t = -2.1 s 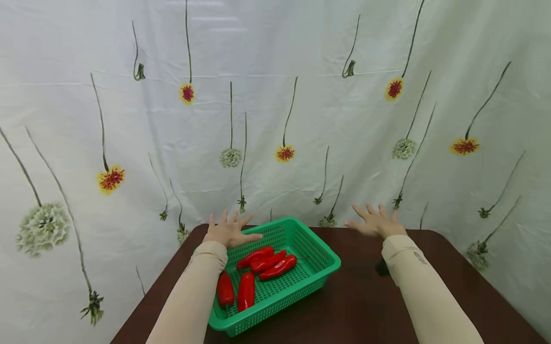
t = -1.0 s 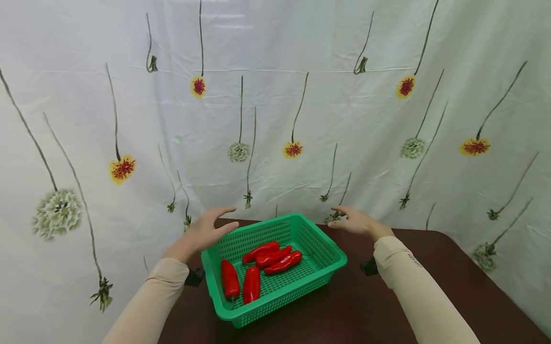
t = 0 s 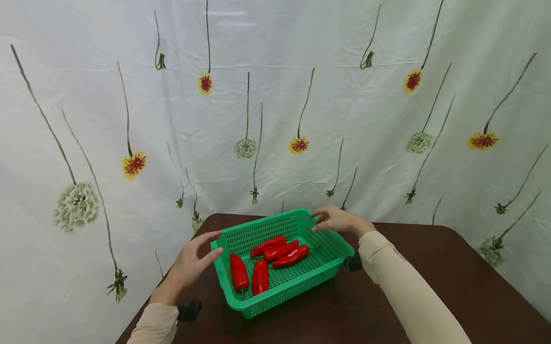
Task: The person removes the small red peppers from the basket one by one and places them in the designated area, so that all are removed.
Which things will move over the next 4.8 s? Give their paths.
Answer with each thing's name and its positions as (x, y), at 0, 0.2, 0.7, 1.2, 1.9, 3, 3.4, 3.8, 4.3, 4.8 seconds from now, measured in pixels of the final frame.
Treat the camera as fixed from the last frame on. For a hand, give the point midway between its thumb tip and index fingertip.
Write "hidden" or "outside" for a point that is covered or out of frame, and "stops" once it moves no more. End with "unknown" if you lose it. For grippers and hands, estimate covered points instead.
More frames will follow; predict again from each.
small red pepper: (292, 257) (292, 257) (292, 257) (292, 257) (292, 257) (291, 265) (291, 265) (289, 267) (284, 254) (289, 233)
left hand: (212, 241) (212, 248) (220, 269) (218, 272) stops
right hand: (299, 223) (296, 228) (294, 234) (292, 236) (287, 240) (289, 257) (290, 260) (289, 262) (283, 252) (289, 234)

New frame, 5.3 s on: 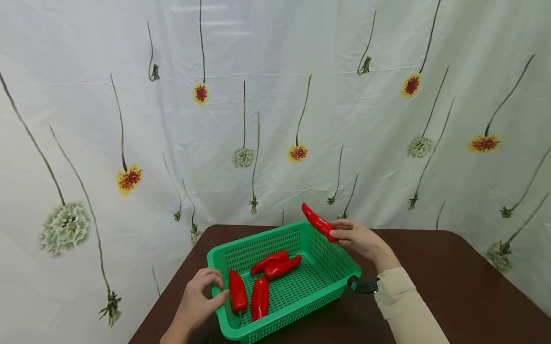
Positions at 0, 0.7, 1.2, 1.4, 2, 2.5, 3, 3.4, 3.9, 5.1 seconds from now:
small red pepper: (319, 224) (360, 229) (362, 233) (366, 238) (371, 249) (370, 253) stops
right hand: (318, 228) (354, 237) (356, 241) (359, 245) (364, 252) (363, 258) stops

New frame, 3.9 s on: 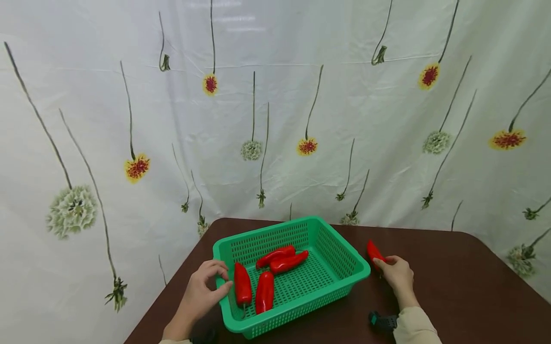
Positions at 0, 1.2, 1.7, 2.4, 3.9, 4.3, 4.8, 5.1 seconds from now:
right hand: (369, 258) (371, 259) (371, 259) (367, 233) (290, 237) (285, 247) (282, 255) (281, 254)

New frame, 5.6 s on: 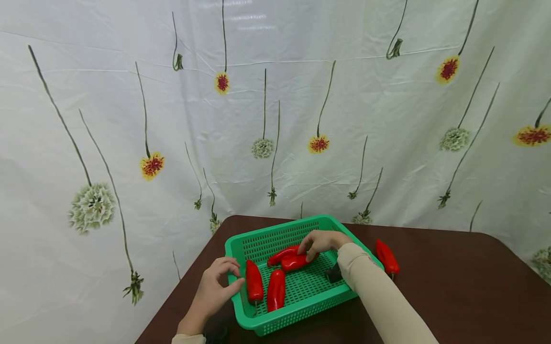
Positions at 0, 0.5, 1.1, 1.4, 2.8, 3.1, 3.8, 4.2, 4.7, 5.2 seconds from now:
small red pepper: (300, 261) (301, 266) (303, 271) (303, 274) (297, 269) (294, 264) (287, 240) (287, 234) (295, 230) (308, 235)
right hand: (292, 257) (292, 261) (294, 269) (295, 273) (287, 267) (283, 261) (277, 238) (277, 231) (287, 227) (302, 230)

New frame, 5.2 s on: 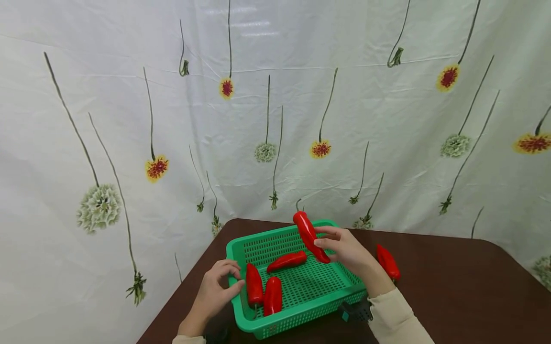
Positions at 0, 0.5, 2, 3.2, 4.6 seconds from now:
small red pepper: (309, 238) (327, 236) (369, 230) (396, 233) (405, 253)
right hand: (303, 233) (320, 232) (359, 225) (386, 231) (394, 253)

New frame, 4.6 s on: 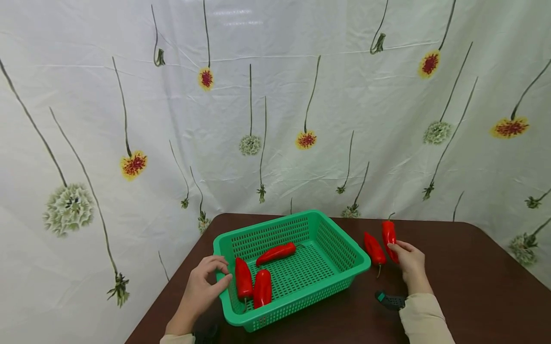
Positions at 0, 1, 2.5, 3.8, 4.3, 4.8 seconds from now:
right hand: (380, 241) (380, 248) (382, 249) (379, 229) (362, 220) (351, 219)

